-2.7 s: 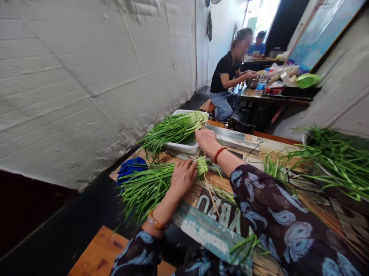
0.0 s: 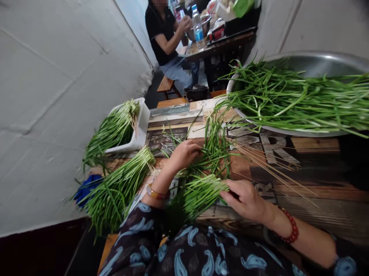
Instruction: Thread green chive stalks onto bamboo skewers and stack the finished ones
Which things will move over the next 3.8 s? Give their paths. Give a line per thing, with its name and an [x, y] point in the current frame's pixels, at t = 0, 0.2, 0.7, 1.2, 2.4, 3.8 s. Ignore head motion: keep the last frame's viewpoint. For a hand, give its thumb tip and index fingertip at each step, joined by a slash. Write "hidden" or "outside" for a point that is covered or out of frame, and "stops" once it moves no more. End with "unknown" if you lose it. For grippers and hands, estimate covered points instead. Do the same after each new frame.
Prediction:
bunch of green chives on a bamboo skewer: [199, 197] [199, 191] [199, 193] [198, 194] [194, 195] [200, 182]
single green chive stalk: hidden hidden hidden hidden [195, 129] [208, 140]
left hand: [197, 152]/[202, 151] [197, 149]/[200, 149] [190, 145]/[190, 146] [170, 140]/[169, 132] [174, 144]/[175, 137] [202, 154]/[204, 156]
right hand: [222, 191]/[226, 200] [222, 187]/[226, 196] [223, 184]/[230, 194] [224, 182]/[230, 192] [223, 183]/[230, 193] [220, 174]/[221, 181]

